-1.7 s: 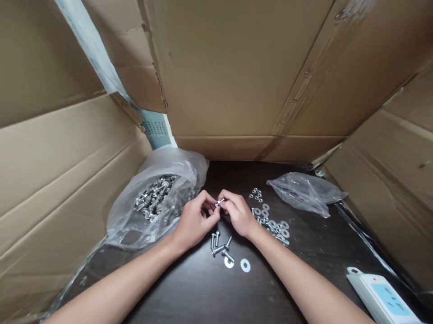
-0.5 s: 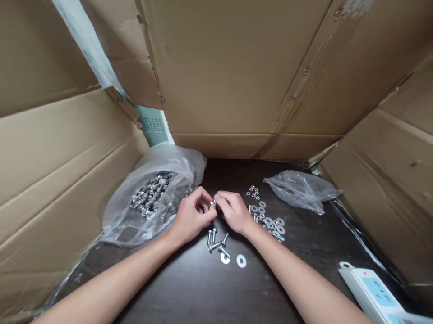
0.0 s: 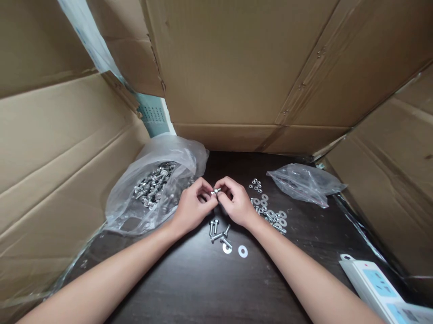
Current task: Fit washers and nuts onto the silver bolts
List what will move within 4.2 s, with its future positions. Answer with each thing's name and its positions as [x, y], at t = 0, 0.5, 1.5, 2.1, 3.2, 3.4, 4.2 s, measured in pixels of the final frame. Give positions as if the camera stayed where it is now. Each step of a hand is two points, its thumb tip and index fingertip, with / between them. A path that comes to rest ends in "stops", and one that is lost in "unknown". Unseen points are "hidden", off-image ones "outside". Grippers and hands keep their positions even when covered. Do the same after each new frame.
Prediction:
right hand: [218, 193]/[216, 194] [216, 188]/[223, 202] [218, 189]/[220, 200] [224, 199]/[218, 197] [217, 183]/[226, 200] stops

